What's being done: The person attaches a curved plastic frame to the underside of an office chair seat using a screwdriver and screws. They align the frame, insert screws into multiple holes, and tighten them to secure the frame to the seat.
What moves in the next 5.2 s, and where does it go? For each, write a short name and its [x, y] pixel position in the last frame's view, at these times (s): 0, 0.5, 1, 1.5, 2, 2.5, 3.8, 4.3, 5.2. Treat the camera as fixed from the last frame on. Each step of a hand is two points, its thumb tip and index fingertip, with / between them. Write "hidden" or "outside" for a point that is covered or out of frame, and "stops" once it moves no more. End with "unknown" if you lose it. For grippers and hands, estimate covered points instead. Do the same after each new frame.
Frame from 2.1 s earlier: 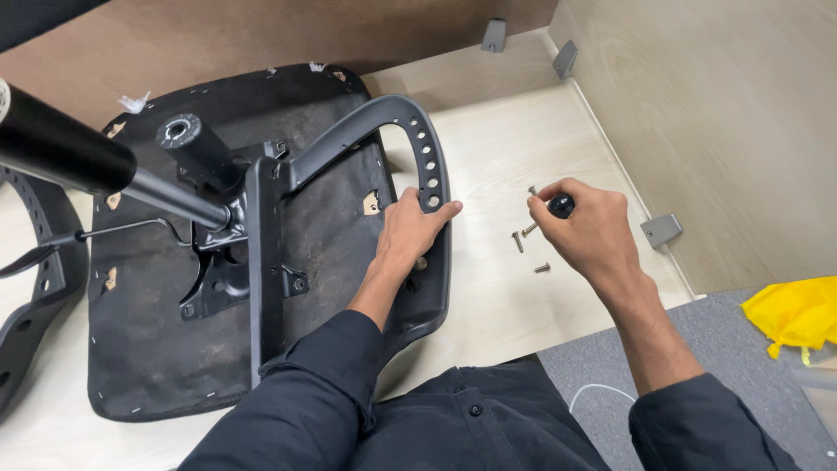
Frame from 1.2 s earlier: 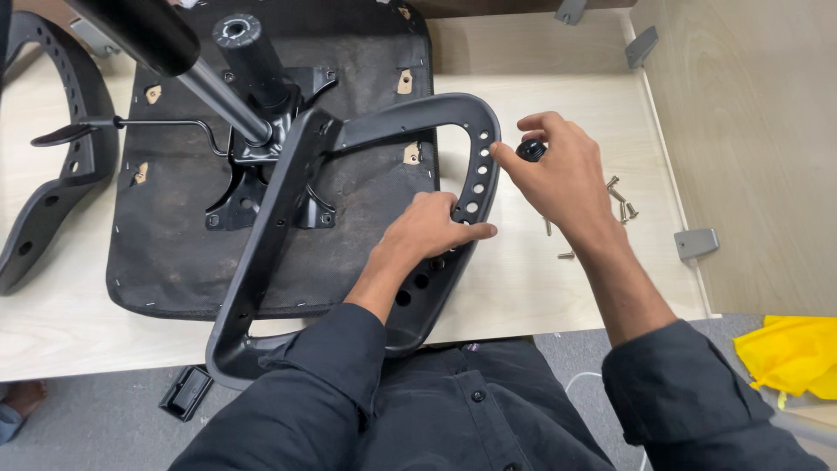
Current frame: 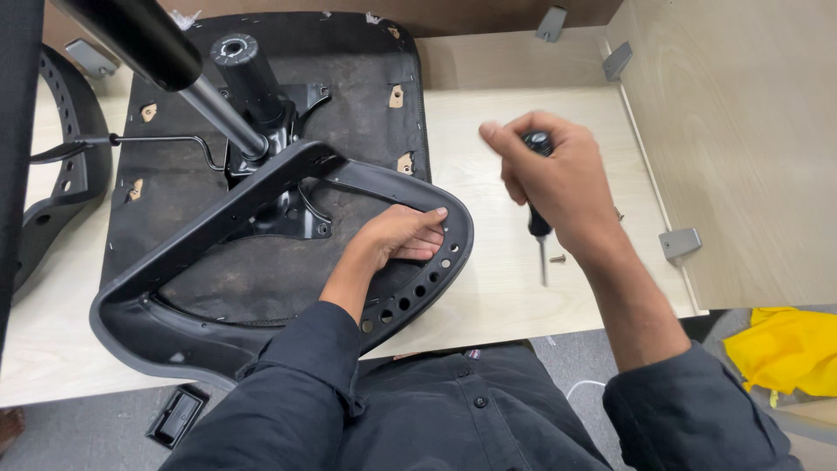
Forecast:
black curved plastic armrest frame: [235, 212] [240, 208] [243, 206] [244, 209] [246, 208] [248, 208] [260, 206] stops
black-handled screwdriver: [539, 209] [490, 187] [481, 181] [458, 187] [476, 178] [450, 212] [474, 171] [465, 158] [483, 151]
left hand: [443, 210]/[440, 232] [447, 204]/[443, 232] [452, 203]/[448, 232] [448, 206]/[450, 236] [446, 202]/[451, 237] [449, 214]/[451, 228] [452, 184]/[461, 215] stops
right hand: [492, 135]/[498, 156] [518, 121]/[508, 156] [504, 122]/[487, 150] [457, 143]/[457, 162] [499, 126]/[474, 153] [428, 197]/[423, 210] [457, 147]/[460, 164] [484, 132]/[463, 134] [479, 129]/[487, 128]

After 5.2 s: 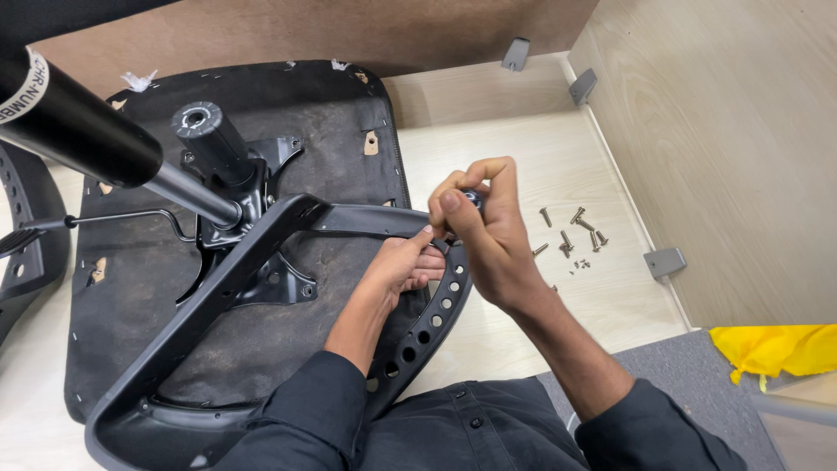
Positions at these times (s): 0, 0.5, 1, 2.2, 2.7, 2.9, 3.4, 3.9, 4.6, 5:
black-handled screwdriver: [460, 212] [425, 223] [440, 213] [436, 215] [425, 219] [439, 217] [442, 211] stops
right hand: [455, 192]/[461, 189] [430, 204]/[414, 209] [455, 192]/[425, 200] [450, 193]/[416, 207] [435, 200]/[417, 206] [447, 190]/[427, 203] [461, 180]/[428, 197] [464, 185]/[431, 200] [453, 178]/[426, 188] [454, 177]/[420, 193]

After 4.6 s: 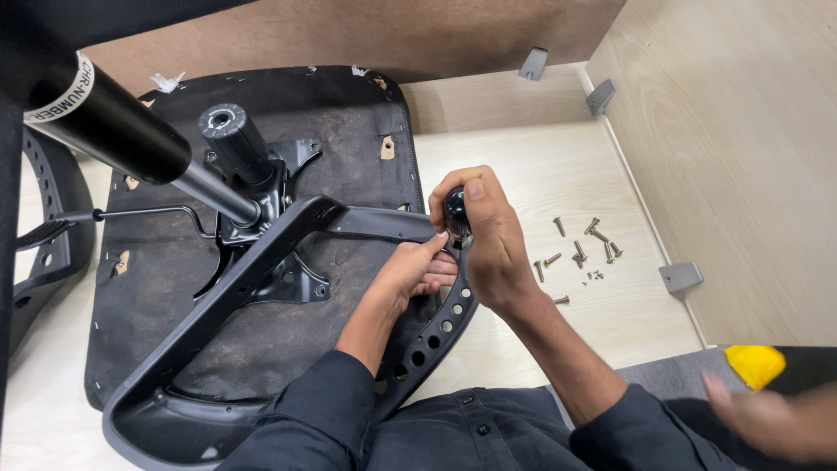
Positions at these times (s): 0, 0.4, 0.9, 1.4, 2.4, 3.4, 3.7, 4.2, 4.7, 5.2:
right hand: [471, 184]/[443, 193] [472, 182]/[438, 197] [474, 180]/[450, 192] [453, 193]/[447, 192] [467, 178]/[444, 190] [447, 192]/[437, 200] [453, 191]/[423, 205] [467, 183]/[445, 191] [459, 187]/[456, 189] [441, 194]/[449, 186]

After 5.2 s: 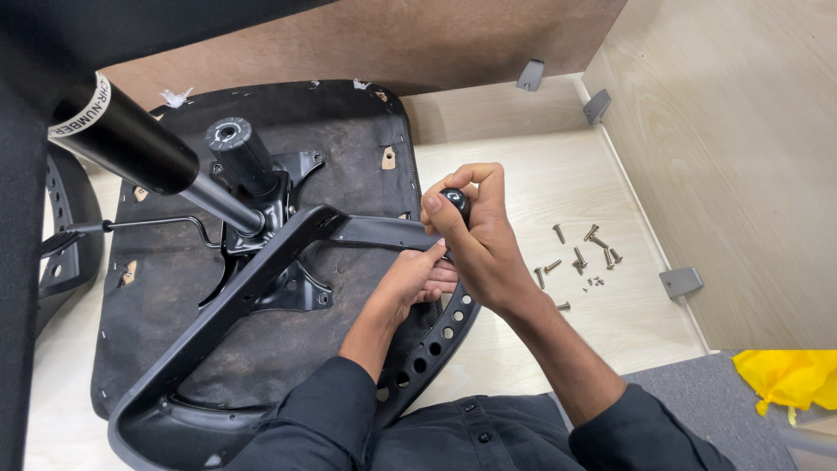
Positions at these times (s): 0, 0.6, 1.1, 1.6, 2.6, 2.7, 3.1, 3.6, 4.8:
right hand: [438, 197]/[447, 189] [461, 181]/[463, 177] [463, 192]/[459, 182] [455, 193]/[452, 178] [469, 186]/[442, 193] [477, 182]/[443, 192] [458, 186]/[454, 181] [453, 187]/[448, 186] [457, 186]/[439, 193]

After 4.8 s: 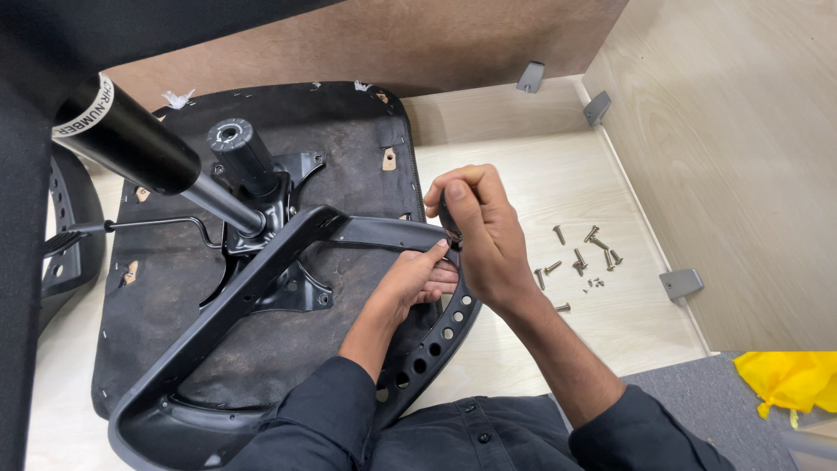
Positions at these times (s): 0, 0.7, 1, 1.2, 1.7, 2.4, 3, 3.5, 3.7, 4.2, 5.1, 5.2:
right hand: [459, 186]/[441, 194] [476, 183]/[445, 190] [462, 188]/[441, 194] [468, 181]/[435, 199] [477, 175]/[447, 191] [458, 188]/[438, 195] [473, 184]/[451, 191] [478, 181]/[443, 201] [456, 192]/[455, 193] [457, 192]/[447, 188] [473, 182]/[439, 197] [474, 181]/[443, 194]

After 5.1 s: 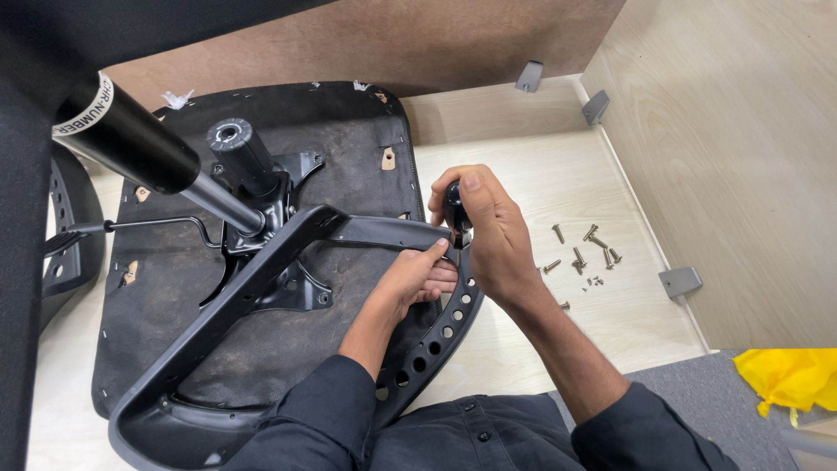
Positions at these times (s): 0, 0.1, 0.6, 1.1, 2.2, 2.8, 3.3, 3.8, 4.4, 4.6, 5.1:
right hand: [474, 180]/[439, 196] [475, 180]/[443, 193] [475, 181]/[442, 195] [470, 178]/[452, 184] [471, 179]/[449, 189] [470, 179]/[444, 186] [467, 180]/[449, 183] [471, 178]/[465, 177] [470, 181]/[450, 193] [474, 180]/[455, 189] [473, 185]/[445, 193]

